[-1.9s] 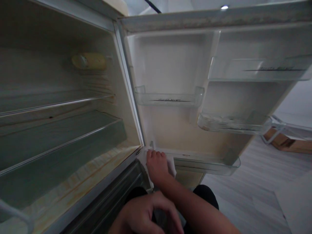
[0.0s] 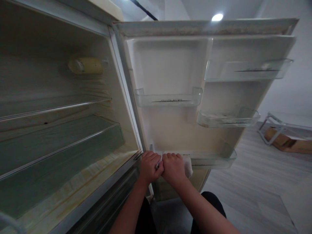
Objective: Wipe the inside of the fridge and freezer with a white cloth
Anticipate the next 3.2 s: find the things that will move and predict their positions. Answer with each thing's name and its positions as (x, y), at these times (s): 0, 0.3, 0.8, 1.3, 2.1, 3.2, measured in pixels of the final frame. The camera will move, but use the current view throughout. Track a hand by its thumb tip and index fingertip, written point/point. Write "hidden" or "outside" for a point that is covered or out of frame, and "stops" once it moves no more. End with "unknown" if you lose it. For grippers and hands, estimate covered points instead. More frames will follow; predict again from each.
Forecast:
white cloth: (180, 164) (180, 165) (180, 165) (181, 164) (197, 156) (178, 163)
left hand: (162, 161)/(159, 166) (161, 161)/(159, 167) (161, 161)/(159, 167) (161, 161)/(159, 167) (170, 160)/(165, 163) (167, 166)/(162, 165)
right hand: (164, 162)/(164, 163) (163, 162)/(164, 163) (164, 162)/(164, 163) (164, 162)/(164, 163) (194, 156)/(193, 152) (162, 161)/(164, 158)

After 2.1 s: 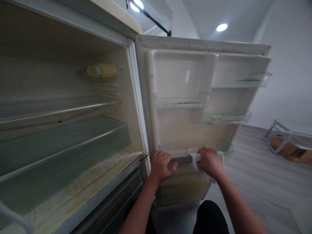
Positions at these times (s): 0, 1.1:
white cloth: (202, 160) (183, 166)
right hand: (198, 160)/(198, 156) (168, 164)/(169, 161)

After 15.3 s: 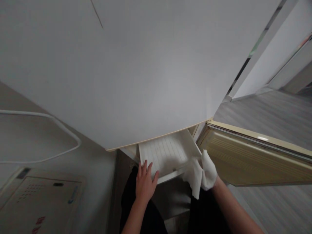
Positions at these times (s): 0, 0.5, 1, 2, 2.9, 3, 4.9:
white cloth: hidden (159, 152) (160, 148) (155, 157) (165, 152) (159, 154) (154, 157)

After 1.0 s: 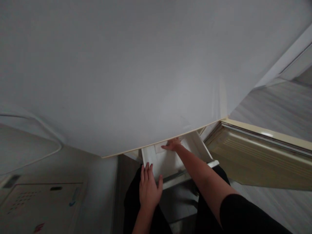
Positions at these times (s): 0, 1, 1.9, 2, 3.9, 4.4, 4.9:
white cloth: (163, 147) (159, 157) (169, 152) (163, 153) (158, 157) (158, 158) (161, 155)
right hand: (162, 147)/(167, 138) (158, 171)/(151, 152) (171, 170)/(165, 144) (166, 172)/(159, 148) (165, 175)/(153, 162) (163, 178)/(155, 170) (169, 173)/(157, 159)

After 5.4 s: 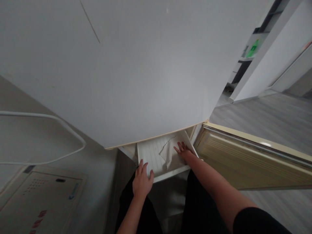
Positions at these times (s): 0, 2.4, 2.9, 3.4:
white cloth: (171, 151) (179, 163) hidden hidden
right hand: (186, 162)/(175, 148) (178, 169)/(178, 169) unknown

